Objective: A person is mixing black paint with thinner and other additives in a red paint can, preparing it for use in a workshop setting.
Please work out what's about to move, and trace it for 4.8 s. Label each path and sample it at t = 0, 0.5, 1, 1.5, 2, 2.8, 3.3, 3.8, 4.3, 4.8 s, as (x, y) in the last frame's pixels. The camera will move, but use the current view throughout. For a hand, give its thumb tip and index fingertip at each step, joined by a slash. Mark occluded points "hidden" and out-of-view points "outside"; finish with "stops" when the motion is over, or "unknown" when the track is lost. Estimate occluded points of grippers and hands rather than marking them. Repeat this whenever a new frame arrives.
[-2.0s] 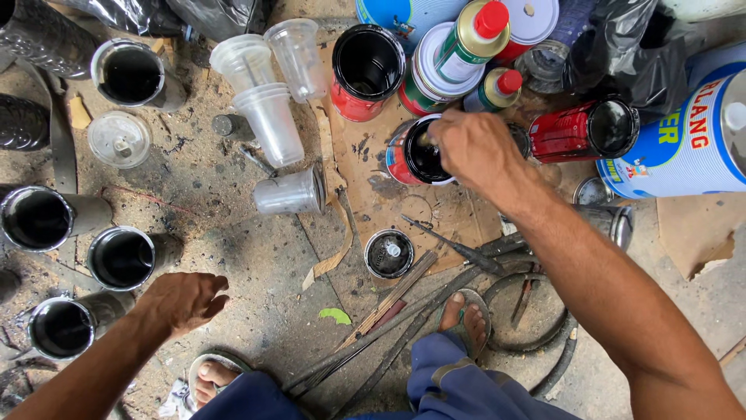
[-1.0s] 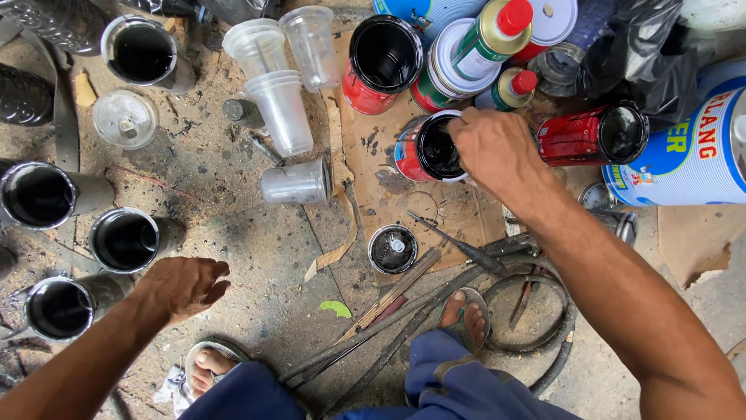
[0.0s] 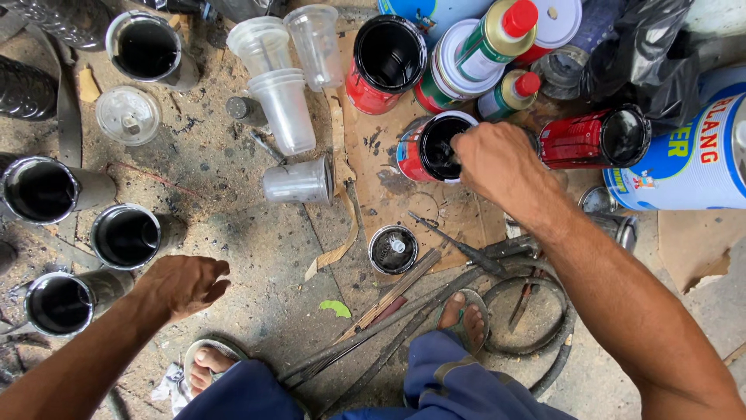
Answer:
paint-stained stirring stick: (452, 156) (458, 140) (453, 132) (442, 143) (457, 157) (462, 160) (484, 165) stops
larger green and gold tin with red cap: (498, 37) (498, 37) (498, 37) (498, 37) (498, 37) (498, 37) (504, 42) (395, 145) (400, 169) (400, 169)
green and red can with gold rim: (457, 70) (457, 70) (457, 70) (457, 70) (457, 70) (457, 70) (457, 70) (445, 73) (482, 63) (633, 128)
white can lid with small label: (469, 57) (469, 57) (469, 57) (469, 57) (469, 57) (469, 57) (469, 57) (469, 57) (509, 51) (705, 113)
left hand: (225, 284)/(221, 278) (224, 280)/(219, 273) (225, 279)/(221, 272) (223, 277)/(215, 275) (224, 277)/(220, 271) (303, 208)/(295, 203) (510, 84)/outside (405, 168)/(383, 113) (442, 165)/(392, 124) (646, 187)/(675, 73)
right hand: (469, 160)/(472, 159) (475, 133)/(472, 146) (473, 135)/(470, 149) (457, 130)/(458, 156) (470, 153)/(471, 158) (467, 149)/(466, 135) (492, 115)/(528, 64) (440, 115)/(488, 22) (472, 90)/(545, 10) (658, 188)/outside

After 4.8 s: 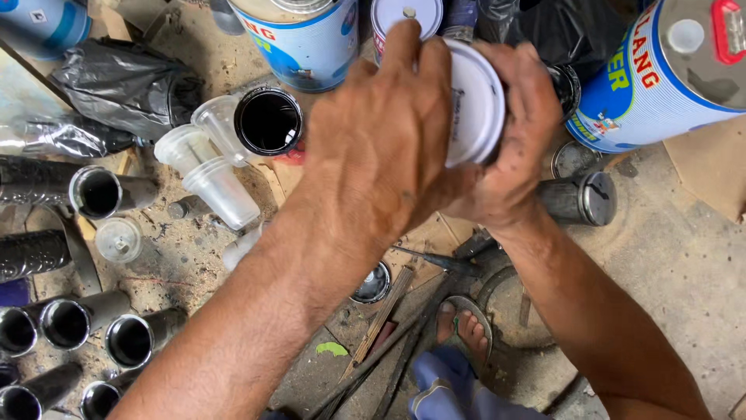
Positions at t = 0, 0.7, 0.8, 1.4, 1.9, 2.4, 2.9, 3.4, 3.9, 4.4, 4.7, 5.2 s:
green and red can with gold rim: (464, 114) (448, 156) (440, 156) (429, 156) (416, 146) (418, 134) (394, 144) (386, 144) (388, 143) (388, 143) stops
white can lid with small label: (458, 103) (438, 154) (429, 154) (407, 128) (245, 174) (243, 205) (258, 205) (291, 246) (345, 282) (326, 278) (325, 281) (324, 286)
left hand: (480, 177)/(424, 71) (455, 224)/(423, 102) (455, 224)/(419, 97) (448, 182)/(382, 90) (186, 187)/(239, 130) (197, 214)/(238, 166) (234, 213)/(248, 170) (313, 276)/(293, 199) (364, 305)/(337, 256) (364, 286)/(345, 266) (354, 262)/(343, 223) (372, 264)/(359, 213)
right hand: (426, 201)/(528, 58) (398, 204)/(501, 110) (383, 205)/(488, 111) (394, 222)/(484, 111) (385, 205)/(442, 88) (398, 200)/(384, 88) (381, 199)/(334, 114) (378, 201)/(323, 121) (390, 204)/(324, 121) (386, 199)/(325, 123) (390, 203)/(328, 124) (400, 203)/(331, 127)

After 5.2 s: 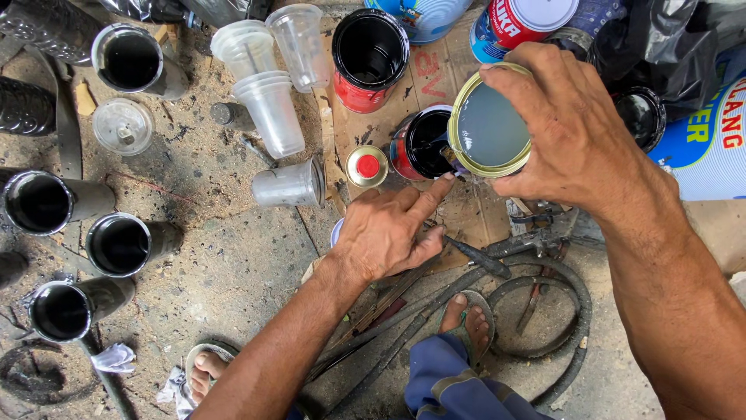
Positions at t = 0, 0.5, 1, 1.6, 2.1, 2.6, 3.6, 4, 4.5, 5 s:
paint-stained stirring stick: (452, 161) (452, 161) (452, 161) (452, 161) (452, 161) (452, 161) (452, 161) (452, 161) (452, 164) (450, 141)
green and red can with gold rim: (494, 121) (501, 120) (533, 121) (531, 133) (513, 148) (574, 86) (434, 57) (450, 54) stops
white can lid with small label: (343, 233) (343, 233) (343, 233) (343, 233) (343, 233) (343, 233) (343, 233) (360, 243) (439, 112) (447, 54)
left hand: (441, 230)/(449, 175) (455, 233)/(467, 175) (447, 206)/(477, 158) (431, 187)/(467, 134) (430, 169)/(448, 103) (437, 195)/(423, 160) (382, 211)/(348, 136) (367, 280)/(359, 224) (435, 173)/(424, 85) (453, 107)/(456, 23)
right hand: (501, 177)/(489, 73) (498, 174)/(502, 63) (510, 181)/(555, 64) (509, 192)/(554, 87) (503, 207)/(532, 101) (530, 142)/(622, 36) (422, 89)/(462, 38) (486, 61)/(536, 19) (443, 186)/(446, 163) (459, 162)/(449, 134)

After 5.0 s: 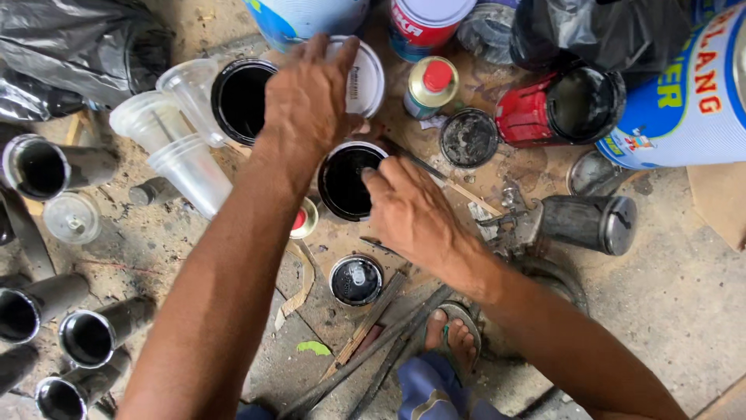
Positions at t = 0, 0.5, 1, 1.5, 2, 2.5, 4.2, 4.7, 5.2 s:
paint-stained stirring stick: (368, 175) (366, 172) (362, 183) (361, 180) (360, 177) (359, 175) hidden (347, 166) (356, 193)
larger green and gold tin with red cap: (301, 218) (301, 218) (301, 218) (301, 218) (301, 218) (301, 216) (346, 49) stops
white can lid with small label: (347, 77) (351, 77) (354, 74) (339, 63) (337, 68) (347, 85) stops
left hand: (373, 130)/(351, 37) (373, 139)/(349, 50) (374, 133)/(357, 39) (431, 74)/(441, 3) (409, 76)/(411, 10) (313, 256)/(297, 209) (251, 37)/(227, 4) outside (213, 93)/(162, 4)
right hand: (383, 195)/(366, 167) (395, 180)/(378, 184) (394, 189)/(372, 191) (381, 199)/(374, 201) (365, 184)/(358, 170) (369, 183)/(376, 201) (374, 194)/(385, 202) (368, 168)/(365, 176) (367, 192)/(366, 195)

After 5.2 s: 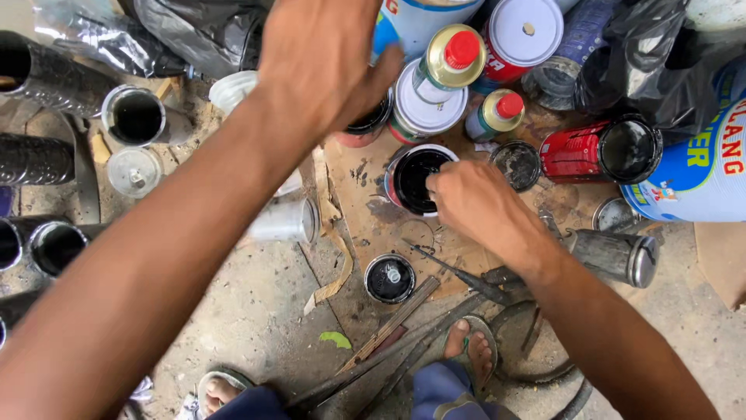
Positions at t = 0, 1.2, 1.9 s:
paint-stained stirring stick: (431, 187) (432, 169) (428, 193)
left hand: (374, 68)/outside (260, 351)/(263, 344) (255, 344)/(256, 342)
right hand: (438, 189)/(433, 192) (457, 174)/(451, 188) (438, 181)/(436, 192)

